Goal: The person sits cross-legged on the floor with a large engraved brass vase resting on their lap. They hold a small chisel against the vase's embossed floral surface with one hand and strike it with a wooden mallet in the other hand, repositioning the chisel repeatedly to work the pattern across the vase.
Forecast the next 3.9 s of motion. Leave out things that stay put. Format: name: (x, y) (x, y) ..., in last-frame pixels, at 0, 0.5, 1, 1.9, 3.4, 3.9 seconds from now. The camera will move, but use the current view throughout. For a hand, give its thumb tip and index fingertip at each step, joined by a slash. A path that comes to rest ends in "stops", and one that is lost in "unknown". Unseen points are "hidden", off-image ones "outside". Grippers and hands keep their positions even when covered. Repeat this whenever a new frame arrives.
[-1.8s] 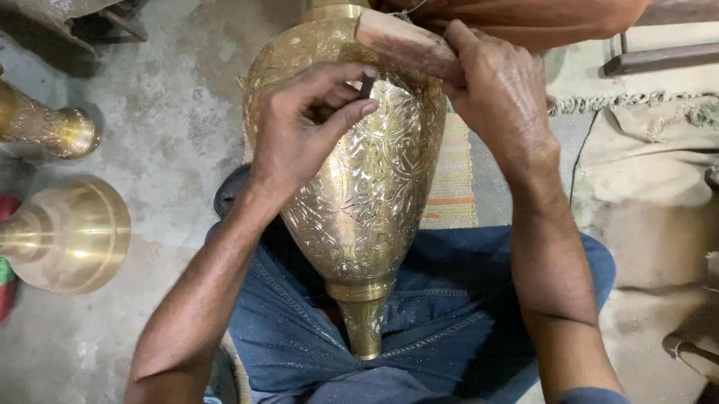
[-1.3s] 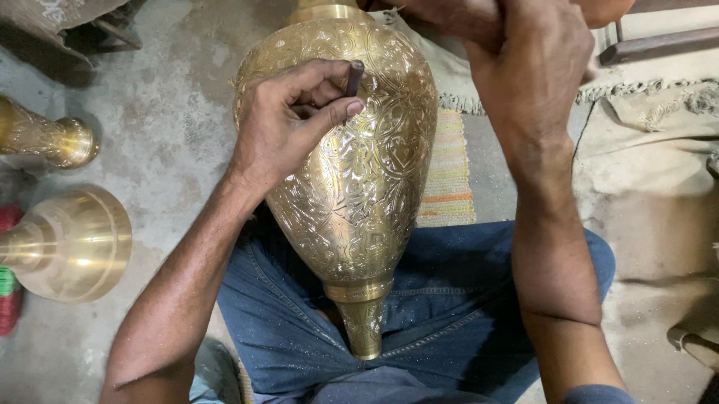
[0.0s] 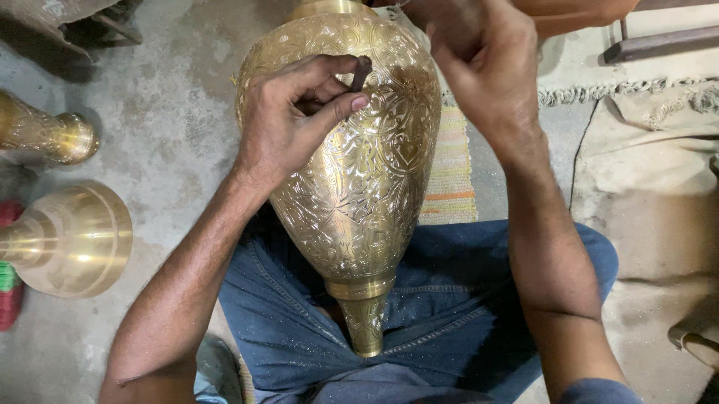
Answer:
wooden mallet: (455, 25) (453, 28) (464, 25) (441, 27) (468, 29) (416, 53)
right hand: (442, 36)/(454, 8) (427, 33)/outside (424, 20)/(455, 21) (460, 27)/outside (427, 32)/(448, 21) (423, 62)/(441, 40)

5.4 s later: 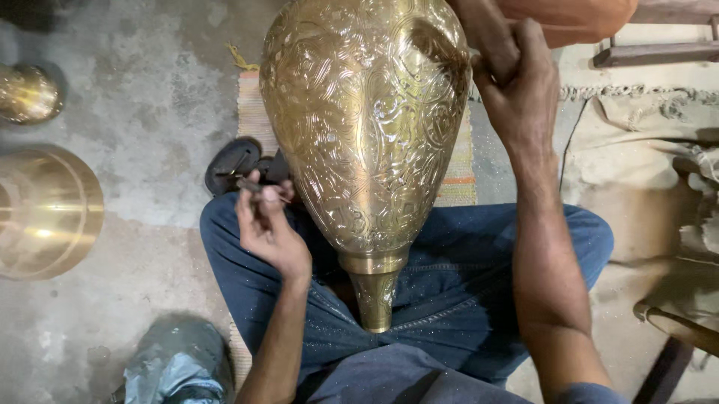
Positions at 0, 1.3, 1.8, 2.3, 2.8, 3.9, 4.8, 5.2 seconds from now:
small steel chisel: (254, 187) (271, 147) (257, 151) (315, 154) (376, 146) (380, 149) (385, 151) (381, 159)
wooden mallet: (490, 36) (468, 113) (464, 114) (506, 84) (463, 110) (501, 115) (520, 127) (478, 145)
left hand: (270, 184)/(255, 166) (274, 126)/(283, 119) (262, 130)/(268, 129) (319, 159)/(307, 145) (382, 166)/(377, 141) (379, 170)/(375, 140) (385, 171)/(383, 142) (384, 170)/(381, 144)
right hand: (472, 50)/(500, 24) (466, 47)/(433, 57) (465, 56)/(443, 72) (485, 93)/(525, 56) (480, 130)/(487, 96) (501, 124)/(505, 117) (500, 147)/(515, 137) (491, 145)/(510, 127)

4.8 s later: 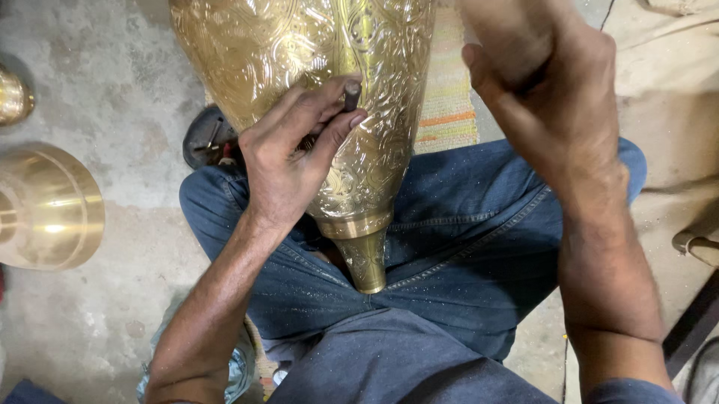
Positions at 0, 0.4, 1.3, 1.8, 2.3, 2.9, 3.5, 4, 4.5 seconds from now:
small steel chisel: (351, 98) (350, 108) (355, 108) (360, 104) (365, 103) (377, 87) (329, 94) stops
wooden mallet: (511, 39) (462, 72) (460, 84) (463, 86) (482, 73) (476, 82) (449, 48) (423, 26) (413, 40)
left hand: (356, 123)/(345, 87) (356, 120)/(346, 90) (361, 123)/(353, 87) (359, 125)/(355, 86) (357, 129)/(356, 94) (365, 108)/(365, 74) (346, 103)/(321, 81) (346, 108)/(317, 89) (346, 106)/(320, 96)
right hand: (488, 70)/(505, 53) (480, 69)/(499, 41) (481, 77)/(491, 70) (480, 77)/(498, 69) (481, 95)/(503, 83) (489, 94)/(510, 87) (480, 62)/(485, 45) (491, 35)/(506, 20) (475, 45)/(482, 40)

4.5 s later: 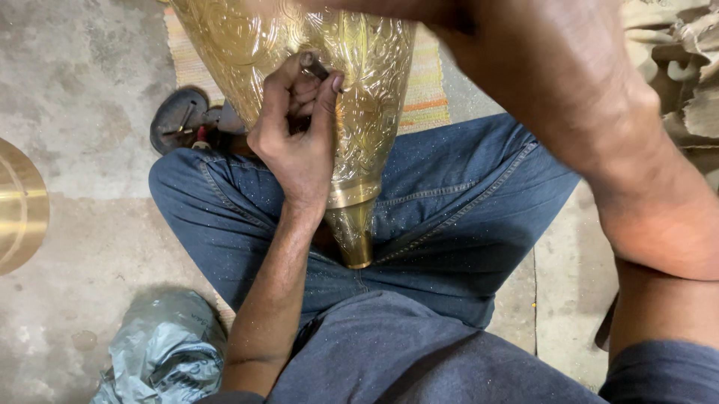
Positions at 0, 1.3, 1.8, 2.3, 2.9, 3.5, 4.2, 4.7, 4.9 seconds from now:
wooden mallet: (404, 7) (409, 27) (410, 32) (409, 30) (421, 37) (415, 34) (425, 36) (434, 44) (429, 43)
left hand: (333, 81)/(308, 69) (329, 85)/(302, 62) (331, 86)/(307, 69) (335, 87)/(316, 70) (336, 86)/(319, 61) (340, 83)/(324, 54) (341, 86)/(324, 57) (343, 88)/(329, 64) (344, 88)/(329, 57)
right hand: (461, 12)/(465, 9) (471, 14)/(489, 18) (477, 19)/(483, 23) (487, 32)/(482, 23) (479, 37)/(487, 31) (478, 40)/(479, 37) (474, 38)/(475, 31) (476, 49)/(484, 36) (468, 52)/(478, 44)

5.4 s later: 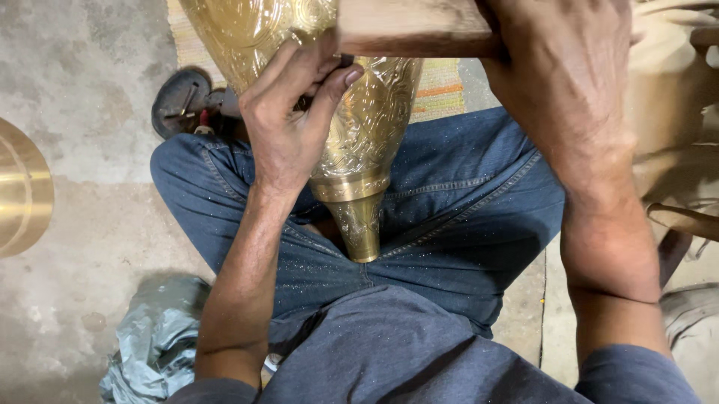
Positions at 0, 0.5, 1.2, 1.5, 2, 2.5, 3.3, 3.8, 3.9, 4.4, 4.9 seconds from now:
small steel chisel: (346, 59) (341, 63) (334, 69) (338, 63) (341, 63) (345, 59) (346, 65) (345, 66) (347, 58) (351, 55) (351, 61)
wooden mallet: (455, 28) (454, 36) (436, 40) (433, 29) (531, 0) (532, 2) (454, 26) (446, 39) outside outside outside
left hand: (356, 75)/(343, 45) (353, 82)/(342, 47) (340, 80)/(330, 57) (342, 86)/(336, 54) (342, 88)/(335, 47) (343, 86)/(337, 51) (346, 87)/(340, 51) (348, 87)/(342, 46) (349, 85)/(341, 40) (354, 82)/(347, 40) (346, 91)/(340, 67)
right hand: (496, 46)/(493, 7) (481, 55)/(491, 19) (465, 37)/(479, 27) (458, 30)/(467, 26) (470, 8)/outside (474, 12)/outside (476, 33)/(492, 9) (471, 37)/(481, 20) (483, 22)/(500, 3) (476, 42)/(490, 21) (441, 30)/(467, 0)

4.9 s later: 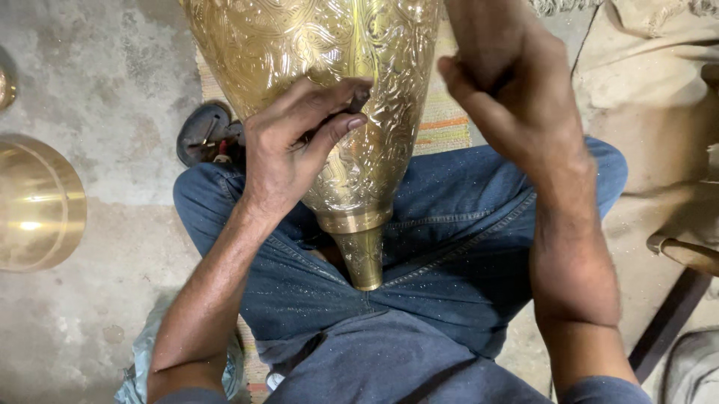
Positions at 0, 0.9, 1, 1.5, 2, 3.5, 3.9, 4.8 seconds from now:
wooden mallet: (485, 39) (417, 36) (415, 43) (428, 62) (412, 62) (436, 26) (399, 56) (397, 63)
left hand: (354, 127)/(348, 105) (365, 116)/(354, 89) (362, 121)/(349, 97) (360, 120)/(349, 99) (362, 119)/(349, 102) (361, 117)/(351, 96) (363, 117)/(356, 90) (364, 119)/(359, 91)
right hand: (442, 76)/(465, 51) (426, 47)/(441, 10) (434, 45)/(438, 7) (448, 50)/(455, 35) (437, 55)/(443, 41) (429, 57)/(444, 31) (425, 53)/(428, 39) (415, 51)/(425, 26)

